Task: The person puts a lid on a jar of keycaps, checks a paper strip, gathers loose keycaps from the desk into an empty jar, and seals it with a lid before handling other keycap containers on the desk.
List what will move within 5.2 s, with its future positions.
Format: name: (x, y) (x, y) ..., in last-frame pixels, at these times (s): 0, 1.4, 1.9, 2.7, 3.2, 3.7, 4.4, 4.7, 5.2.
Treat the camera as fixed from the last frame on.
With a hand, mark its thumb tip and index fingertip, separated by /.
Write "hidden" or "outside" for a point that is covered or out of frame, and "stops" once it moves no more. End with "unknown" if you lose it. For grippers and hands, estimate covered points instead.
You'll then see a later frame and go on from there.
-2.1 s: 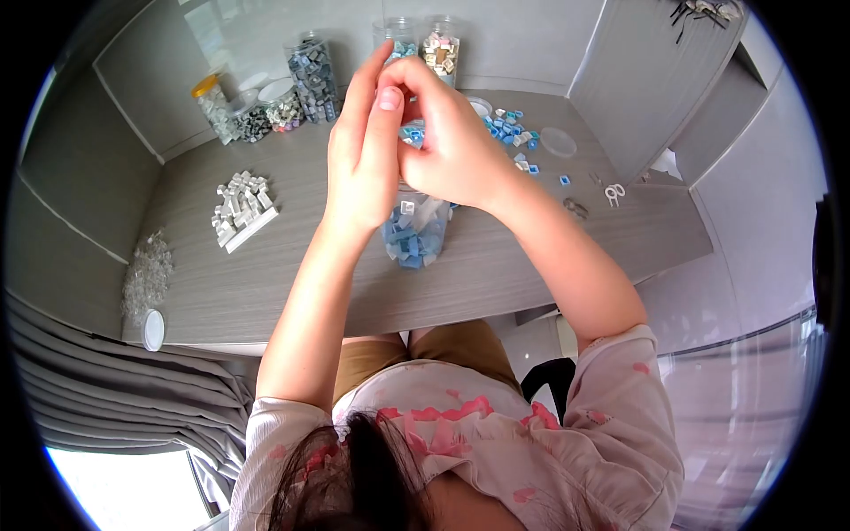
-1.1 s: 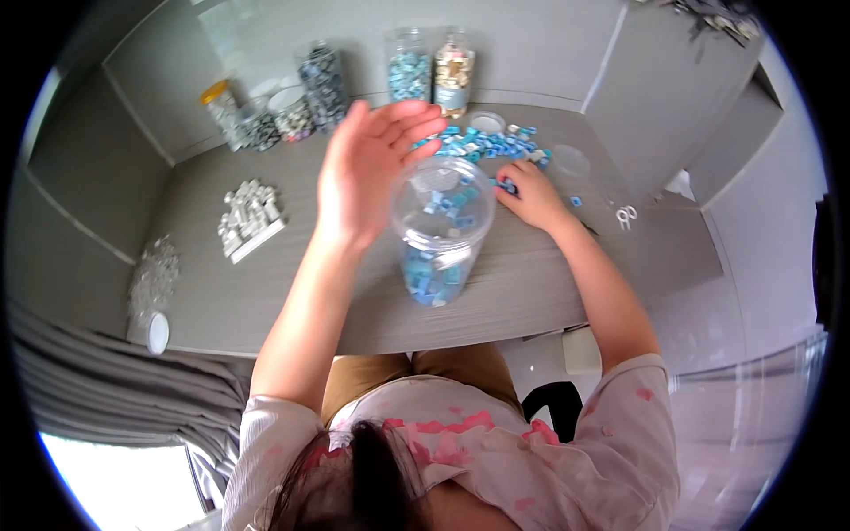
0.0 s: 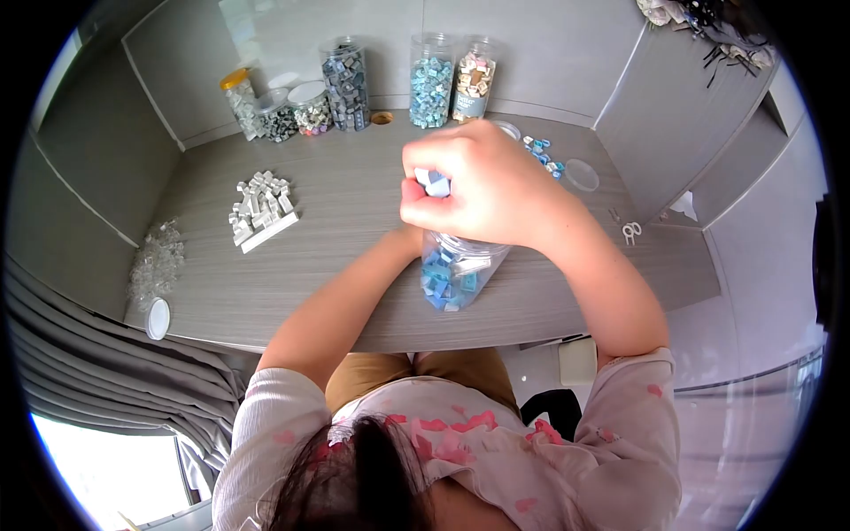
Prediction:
clear plastic jar of blue keycaps: (460, 263) (460, 263) (460, 263) (460, 263) (460, 263) (460, 263) (475, 235) (434, 271) (355, 337)
left hand: (473, 236)/(485, 215) (466, 220)/(458, 211) (401, 140)/(403, 149) (436, 158)/(444, 144) (445, 232)/(447, 219) (440, 118)/(443, 136) (511, 284)/(472, 152) (480, 340)/(411, 159) (356, 360)/(338, 220)
right hand: (420, 195)/(430, 183) (512, 175)/(511, 167) (523, 173)/(510, 164) (454, 216)/(456, 165) (461, 211)/(471, 198) (470, 196)/(477, 191) (497, 141)/(514, 137) (422, 289)/(432, 260) (353, 421)/(340, 347)

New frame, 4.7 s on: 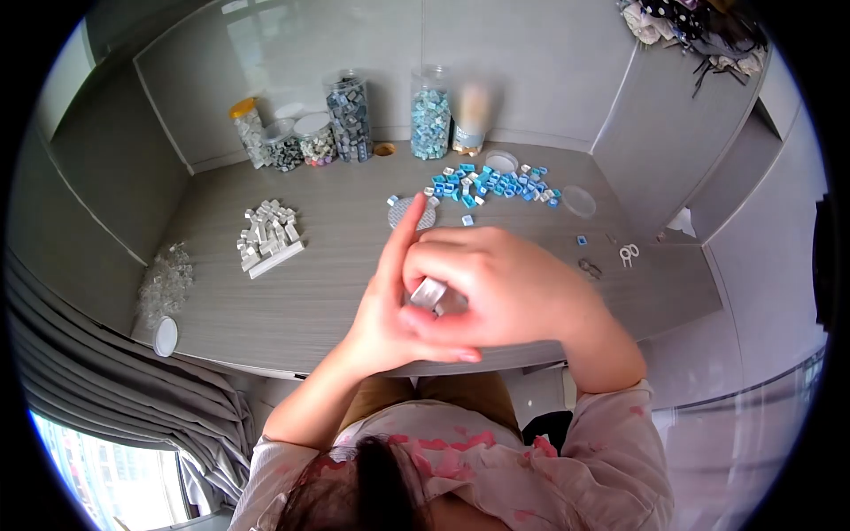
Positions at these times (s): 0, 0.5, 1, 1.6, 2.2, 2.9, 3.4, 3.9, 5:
clear plastic jar of blue keycaps: (431, 298) (355, 360) (417, 335) (461, 297) stops
left hand: (473, 363)/(407, 196) (354, 378)/(341, 251) (416, 411)/(370, 234) (447, 257)/(451, 190) (431, 217)/(439, 207) (450, 240)/(458, 218) (455, 280)/(448, 243) (450, 294)/(416, 231) (455, 224)/(448, 204)
right hand: (415, 316)/(425, 290) (350, 433)/(340, 365) (436, 206)/(429, 158) (448, 207)/(448, 200) (458, 186)/(468, 192) (515, 105)/(511, 140) (434, 197)/(450, 224) (452, 253)/(444, 258) (458, 236)/(454, 192)

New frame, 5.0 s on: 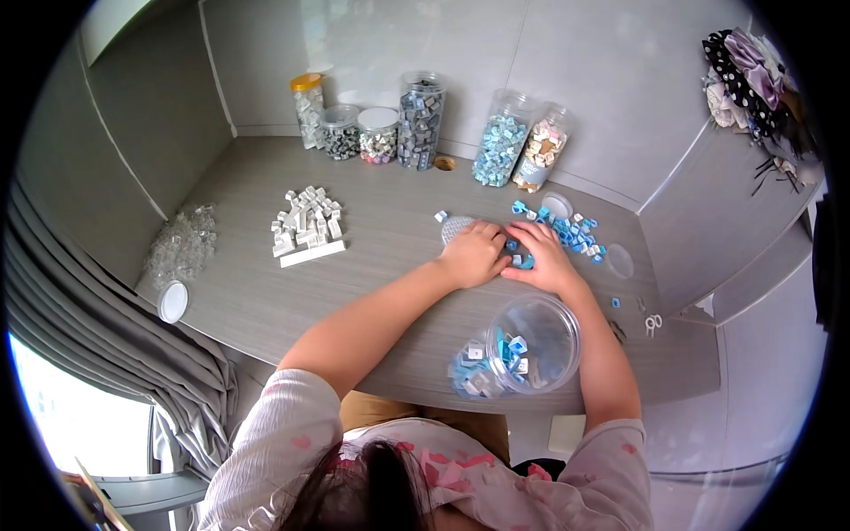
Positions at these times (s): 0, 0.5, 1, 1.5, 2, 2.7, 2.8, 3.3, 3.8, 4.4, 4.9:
left hand: (506, 261)/(502, 239) (501, 258)/(492, 251) (495, 220)/(484, 223) (487, 207)/(494, 228) (479, 223)/(494, 230) (466, 206)/(480, 213) (454, 199)/(471, 202) (470, 208)/(481, 213) (572, 197)/(563, 213) (583, 376)/(566, 367) (536, 227)/(530, 192)
right hand: (505, 274)/(511, 229) (508, 263)/(519, 256) (510, 247)/(521, 249) (519, 231)/(529, 237) (474, 244)/(480, 243) (491, 259)/(505, 256) (492, 309)/(507, 288) (497, 332)/(495, 314) (471, 326)/(467, 310) (605, 268)/(612, 251) (604, 211)/(610, 199)

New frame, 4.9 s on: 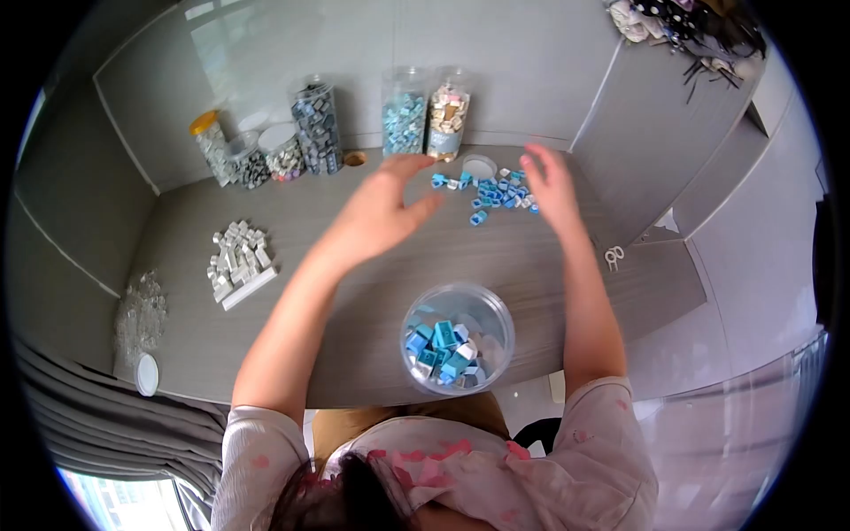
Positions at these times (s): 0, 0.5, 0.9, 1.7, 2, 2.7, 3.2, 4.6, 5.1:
bunch of blue and white keycaps: (499, 194) (492, 192) (480, 204) (450, 233) (490, 203) (523, 174) (535, 212) (451, 331) (451, 331)
left hand: (441, 199)/(429, 164) (503, 222)/(468, 168) (495, 232)/(470, 187) (454, 197)/(441, 203) (421, 139)/(433, 155) (520, 379)/(517, 344) (504, 386)/(538, 344) (368, 250)/(380, 197) (360, 206)/(357, 200)
right hand: (523, 159)/(528, 145) (489, 185)/(506, 159) (475, 203)/(488, 185) (457, 203)/(465, 210) (477, 181)/(480, 194) (551, 115)/(553, 153) (570, 120)/(583, 180) (558, 191)/(547, 179) (563, 240)/(568, 241)

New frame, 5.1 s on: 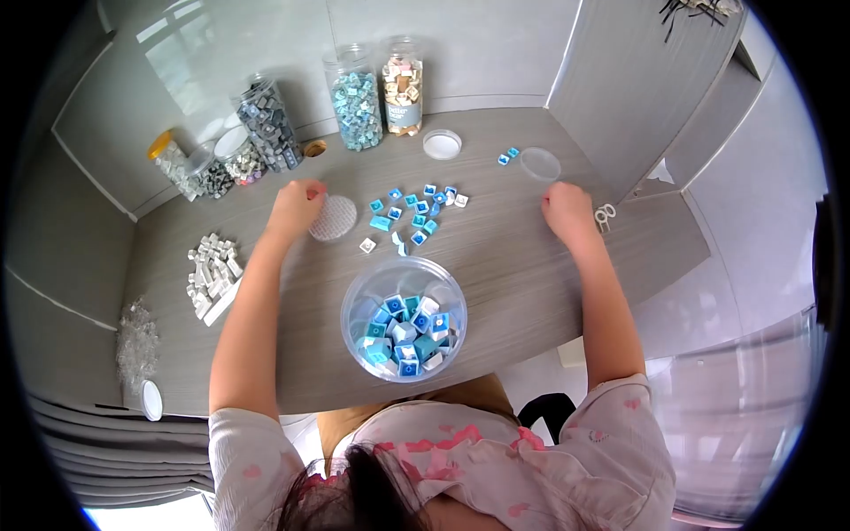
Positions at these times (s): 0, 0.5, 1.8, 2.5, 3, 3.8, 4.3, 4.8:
left hand: (322, 198)/(320, 192) (350, 185)/(353, 184) (429, 228)/(415, 199) (383, 194)/(378, 198) (351, 211)/(375, 235) (450, 284)/(437, 282) (379, 270)/(421, 253) (371, 252)/(370, 231)
right hand: (546, 204)/(552, 204) (498, 147)/(512, 137) (419, 207)/(431, 199) (439, 115)/(425, 144) (360, 356)/(369, 329) (425, 230)/(424, 195) (415, 228)/(426, 226) (414, 219)/(433, 215)

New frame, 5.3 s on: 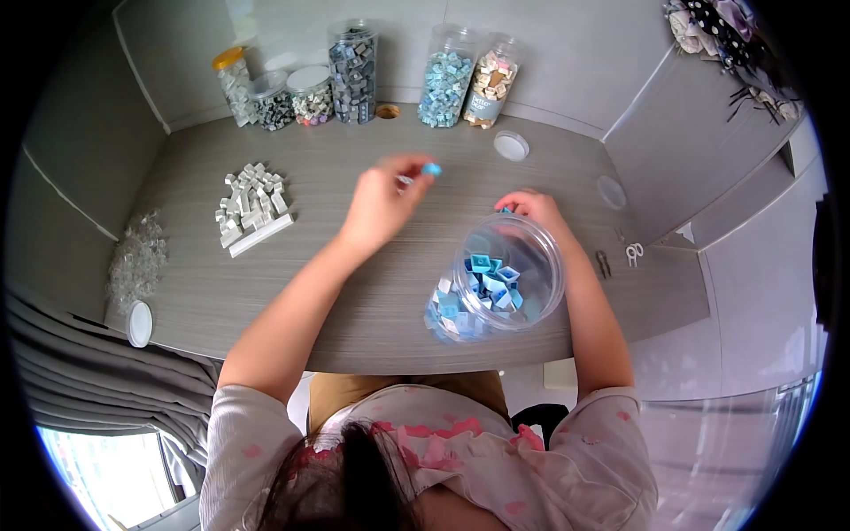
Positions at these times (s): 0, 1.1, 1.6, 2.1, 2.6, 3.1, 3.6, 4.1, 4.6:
clear plastic jar of blue keycaps: (494, 281) (470, 268) (414, 273) (422, 220) (421, 225) (446, 242) (448, 245) (507, 308) (500, 260)
clear round jar lid: (611, 192) (611, 192) (607, 189) (604, 185) (598, 172) (463, 216) (448, 221) (552, 331) (548, 223)
left hand: (427, 179)/(430, 162) (508, 353)/(478, 210) (387, 249)/(431, 196) (461, 265)/(407, 159) (467, 272)/(403, 173) (477, 304)/(431, 185) (481, 300)/(428, 207) (509, 390)/(490, 273) (529, 328)/(493, 223)
right hand: (496, 230)/(501, 212) (559, 210)/(558, 181) (593, 168)/(615, 153) (588, 187)/(613, 178) (619, 140)/(596, 140) (418, 172)/(405, 183) (418, 254)/(439, 178) (530, 383)/(526, 249) (537, 276)/(543, 187)

